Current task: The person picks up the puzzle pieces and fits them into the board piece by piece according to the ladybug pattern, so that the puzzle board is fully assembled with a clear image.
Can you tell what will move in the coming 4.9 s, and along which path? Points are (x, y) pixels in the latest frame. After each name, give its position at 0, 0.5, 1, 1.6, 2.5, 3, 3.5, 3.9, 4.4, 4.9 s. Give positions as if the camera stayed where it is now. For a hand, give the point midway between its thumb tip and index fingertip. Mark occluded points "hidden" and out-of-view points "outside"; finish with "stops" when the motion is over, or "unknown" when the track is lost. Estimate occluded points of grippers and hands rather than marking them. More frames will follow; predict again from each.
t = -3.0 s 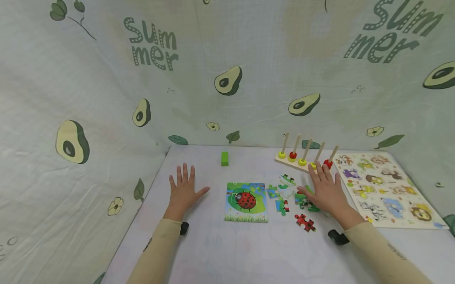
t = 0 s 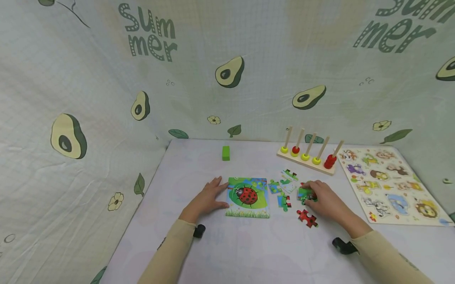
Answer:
green corner puzzle piece: (304, 194) (304, 194) (302, 193) (293, 189) (270, 185) (257, 183) (245, 184) (237, 183) stops
right hand: (307, 197) (306, 195) (304, 194) (296, 190) (273, 184) (260, 183) (250, 183) (241, 183) (238, 184) (238, 185)

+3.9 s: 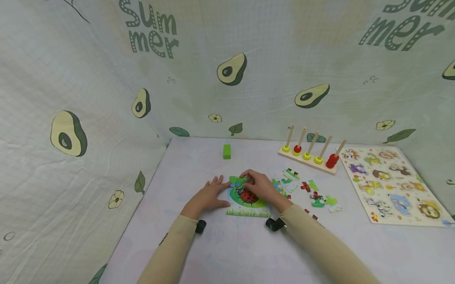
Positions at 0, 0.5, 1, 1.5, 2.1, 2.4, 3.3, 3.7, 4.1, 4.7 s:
right hand: (242, 182) (239, 183) (239, 184) (238, 187) (238, 187) (238, 187) (240, 185) (245, 185) (254, 186) (270, 188)

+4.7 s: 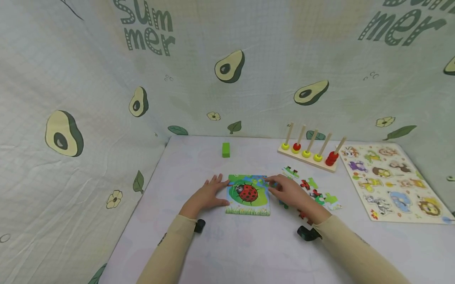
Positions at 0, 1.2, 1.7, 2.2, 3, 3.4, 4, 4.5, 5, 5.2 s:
blue and green puzzle piece with red tip: (284, 204) (284, 204) (286, 199) (287, 198) (288, 198) (289, 197) (288, 194) (284, 191) (279, 188) (276, 187)
right hand: (269, 187) (286, 198) (288, 200) (287, 199) (288, 201) (291, 196) (292, 192) (291, 191) (285, 188) (282, 187)

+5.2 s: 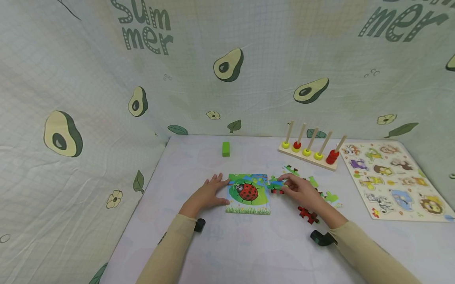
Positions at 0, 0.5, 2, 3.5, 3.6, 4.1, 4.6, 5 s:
blue and green puzzle piece with red tip: (275, 186) (266, 184) (249, 179) stops
right hand: (282, 186) (272, 185) (251, 181) (248, 185) (248, 185) (249, 184) stops

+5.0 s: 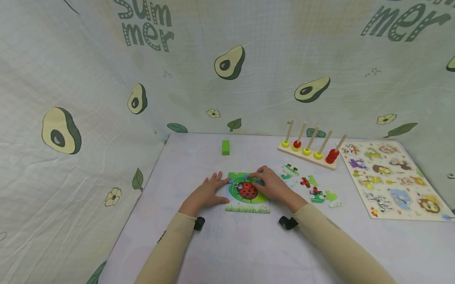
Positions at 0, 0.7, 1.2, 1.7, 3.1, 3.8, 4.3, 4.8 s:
right hand: (252, 183) (264, 184) (277, 184) (280, 182) (280, 180) (279, 180) (279, 183) (276, 182)

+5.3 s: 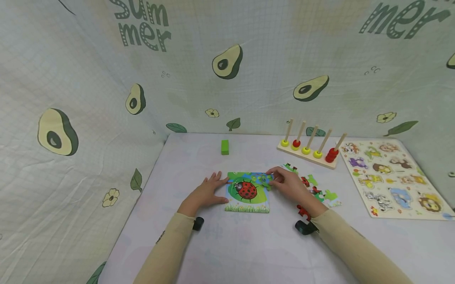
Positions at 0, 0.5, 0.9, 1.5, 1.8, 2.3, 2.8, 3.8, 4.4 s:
right hand: (270, 180) (263, 180) (261, 180) (258, 183) (258, 184) (256, 184) (256, 185) (266, 182) (284, 182)

